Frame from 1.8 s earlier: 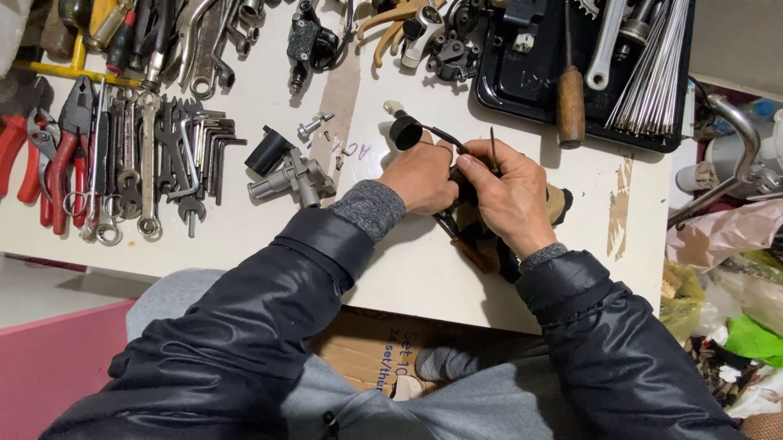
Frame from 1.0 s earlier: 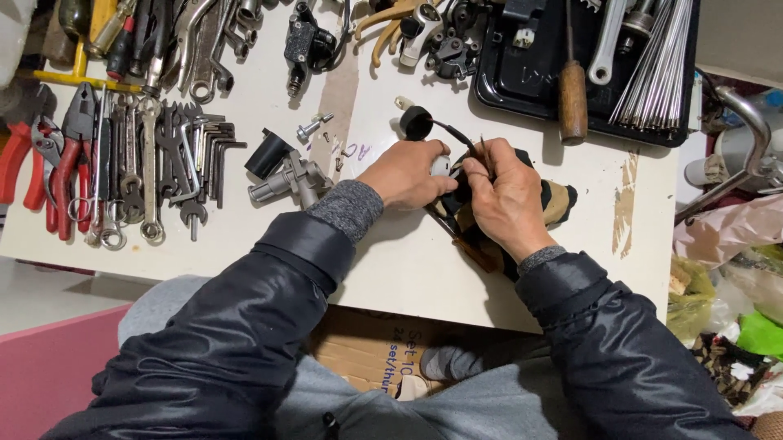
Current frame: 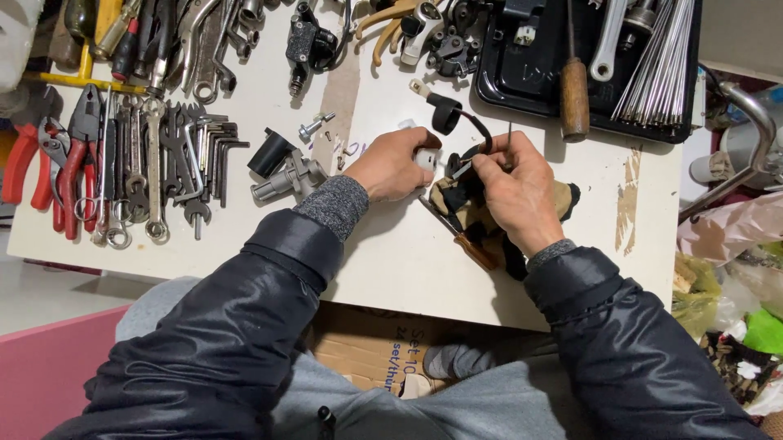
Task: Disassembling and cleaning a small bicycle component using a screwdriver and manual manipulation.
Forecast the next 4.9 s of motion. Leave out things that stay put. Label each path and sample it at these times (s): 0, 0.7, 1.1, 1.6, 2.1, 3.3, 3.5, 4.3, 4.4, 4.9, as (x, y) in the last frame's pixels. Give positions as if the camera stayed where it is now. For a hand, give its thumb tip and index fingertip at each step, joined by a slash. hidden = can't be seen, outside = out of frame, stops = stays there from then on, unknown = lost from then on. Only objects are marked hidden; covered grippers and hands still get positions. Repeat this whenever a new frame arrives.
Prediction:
white plastic cylindrical housing: (426, 159) (424, 161) (421, 158) (415, 173) (418, 204) (411, 200) (406, 200) (399, 208) stops
black round cap with cable: (445, 116) (460, 123) (464, 111) (460, 114) (457, 126) stops
small copper contact plate: hidden (427, 161) (423, 158) (417, 173) (422, 204) (435, 175) (437, 170) (412, 172) stops
black and tan rag: (489, 208) (489, 208) (489, 208) (489, 208) (489, 208) (489, 208) (489, 208) (489, 208) (467, 216) (516, 203)
small blue-handled screwdriver: (509, 149) hidden hidden hidden hidden hidden hidden (439, 181) (445, 198) (483, 212)
left hand: (437, 177)/(436, 147) (419, 180)/(430, 149) (412, 180)/(425, 146) (409, 197)/(424, 159) (419, 227)/(431, 183) (407, 224)/(416, 183) (402, 223)/(410, 185) (396, 233)/(401, 196) (399, 232)/(402, 193) (404, 232)/(404, 194)
right hand: (482, 162)/(481, 155) (515, 144)/(513, 134) (508, 138)/(513, 139) (478, 162)/(486, 142) (431, 213)/(435, 203) (445, 186)/(447, 176) (441, 177)/(439, 164) (431, 196)/(440, 187) (438, 217)/(449, 194) (486, 232)/(489, 209)

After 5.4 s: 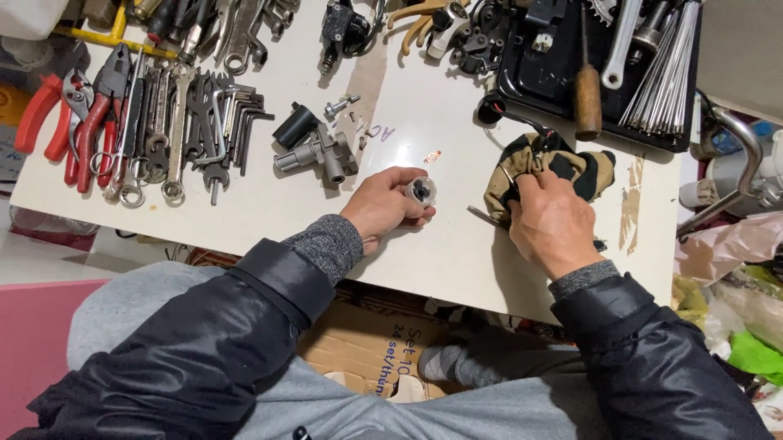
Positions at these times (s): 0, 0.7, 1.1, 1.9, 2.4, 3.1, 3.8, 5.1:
white plastic cylindrical housing: (421, 191) (420, 188) (419, 190) (420, 188) (425, 187) (425, 190) (422, 183) (422, 170)
small blue-handled screwdriver: (514, 186) (523, 200) (528, 208) stops
left hand: (421, 213)/(422, 178) (421, 209)/(420, 173) (426, 213)/(427, 175) (427, 208)/(430, 172) (426, 202)/(430, 169) (433, 212)/(437, 171) (434, 204)/(431, 165) (427, 189)/(433, 155)
right hand: (513, 208)/(523, 187) (477, 180)/(473, 172) (439, 191)/(432, 186) (433, 192)/(428, 184) (436, 190)/(431, 181) (430, 191)/(427, 186) (430, 184)/(429, 182) (439, 170)/(437, 167)

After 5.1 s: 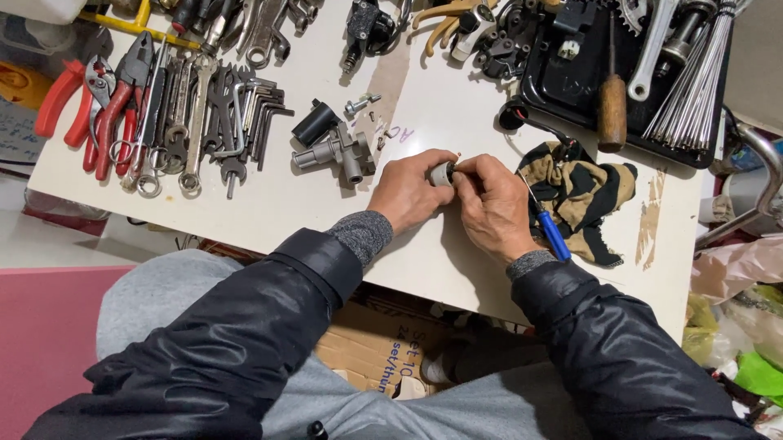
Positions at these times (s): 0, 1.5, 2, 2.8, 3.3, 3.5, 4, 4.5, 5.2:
white plastic cylindrical housing: (442, 174) (433, 170) (418, 171) (407, 178) (412, 180) (413, 182) (430, 184) (453, 180) (472, 175)
left hand: (446, 193)/(454, 159) (449, 192)/(446, 154) (428, 188)/(426, 152) (411, 195)/(401, 158) (414, 196)/(409, 161) (418, 198)/(411, 163) (431, 200)/(432, 161) (452, 196)/(460, 158) (467, 194)/(473, 153)
right hand: (459, 175)/(457, 171) (501, 165)/(499, 162) (488, 164)/(489, 154) (423, 158)/(426, 158) (431, 169)/(425, 166) (447, 173)/(438, 168) (459, 183)/(448, 171) (461, 180)/(461, 172) (487, 168)/(486, 170)

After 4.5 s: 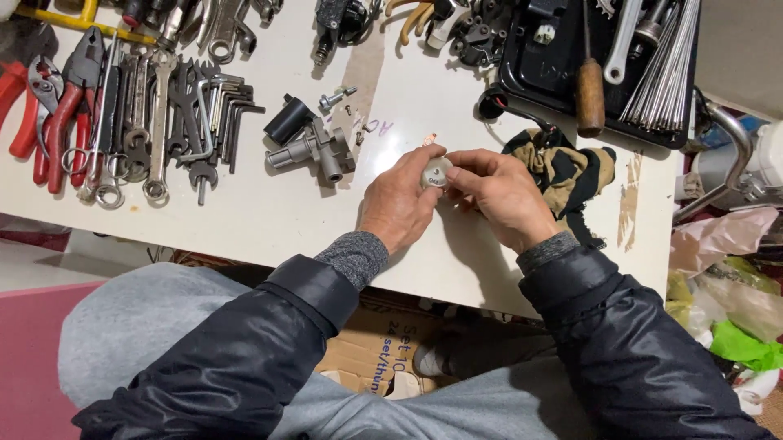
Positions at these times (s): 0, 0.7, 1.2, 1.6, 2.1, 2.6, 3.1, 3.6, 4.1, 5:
white plastic cylindrical housing: (436, 174) (455, 168) (475, 142) (475, 122) (457, 133) stops
small black plastic rotor insert: hidden hidden (471, 160) (471, 160) (471, 160) (469, 162) (458, 172) (455, 174) (453, 182) (456, 184)
left hand: (435, 190)/(441, 150) (450, 187)/(454, 145) (439, 190)/(433, 160) (438, 189)/(436, 165) (438, 187)/(436, 166) (438, 186)/(437, 168) (456, 177)/(453, 158) (461, 189)/(448, 160) (464, 196)/(453, 177) (434, 147)/(426, 140)
right hand: (444, 173)/(443, 165) (469, 160)/(468, 161) (500, 137)/(496, 134) (498, 122)/(492, 116) (494, 123)/(493, 117) (484, 169)/(483, 158) (468, 186)/(465, 178) (462, 185)/(456, 170) (460, 181)/(455, 178) (552, 209)/(567, 193)

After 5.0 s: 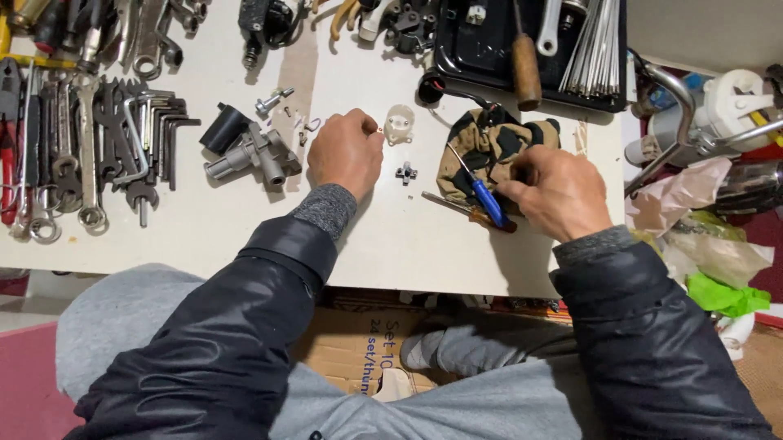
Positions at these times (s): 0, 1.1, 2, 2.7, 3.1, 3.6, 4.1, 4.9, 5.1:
black and tan rag: (495, 153) (495, 153) (496, 153) (490, 181) (495, 172) (497, 195) (493, 206) (479, 158) (474, 187)
small blue-handled screwdriver: (477, 186) (476, 175) (412, 146) stops
left hand: (378, 139)/(371, 132) (375, 152)/(369, 144) (402, 144)/(406, 132) (457, 164)/(460, 147) (463, 168)/(456, 149) (473, 182)/(471, 158) (478, 177)/(470, 155) (471, 171)/(462, 151) (475, 179)/(469, 158)
right hand: (499, 184)/(513, 168) (467, 194)/(483, 170) (490, 162)/(491, 154) (462, 168)/(461, 157) (496, 152)/(496, 139) (507, 138)/(507, 131) (500, 145)/(503, 135) (511, 145)/(515, 131) (487, 166)/(493, 153)

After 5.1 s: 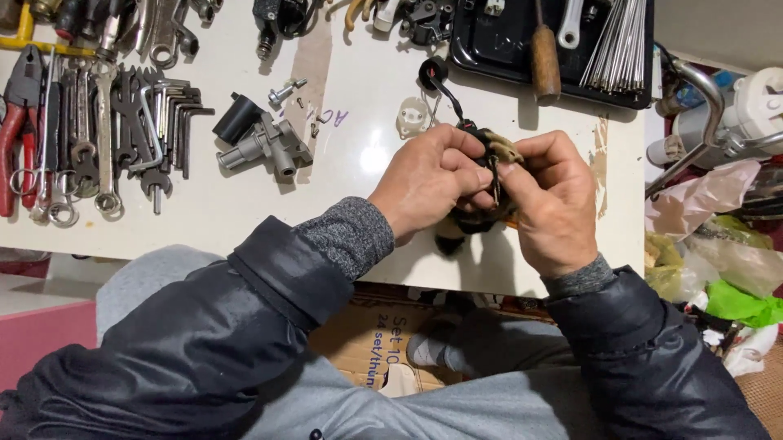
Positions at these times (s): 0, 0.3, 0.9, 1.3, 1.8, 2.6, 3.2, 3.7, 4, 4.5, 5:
black and tan rag: (485, 183) (500, 164) (498, 177) (486, 189) (482, 194) (488, 193) (493, 194) (489, 195) (481, 189) (480, 179) (494, 182)
left hand: (487, 176)/(482, 154) (483, 168)/(492, 148) (471, 151)/(469, 141) (484, 164)/(481, 159) (485, 171)/(484, 165) (488, 174)/(487, 168) (485, 171)/(476, 184) (475, 170)/(471, 178) (470, 161)/(466, 173) (471, 163)/(473, 178) (469, 158)/(469, 169)
right hand: (500, 163)/(506, 149) (548, 144)/(556, 134) (533, 149)/(539, 137) (497, 169)/(499, 159) (500, 170)/(503, 160) (517, 156)/(519, 149) (512, 163)/(523, 154) (505, 161)/(518, 155) (485, 160)/(502, 162) (500, 168)/(513, 158) (524, 156)/(541, 149)

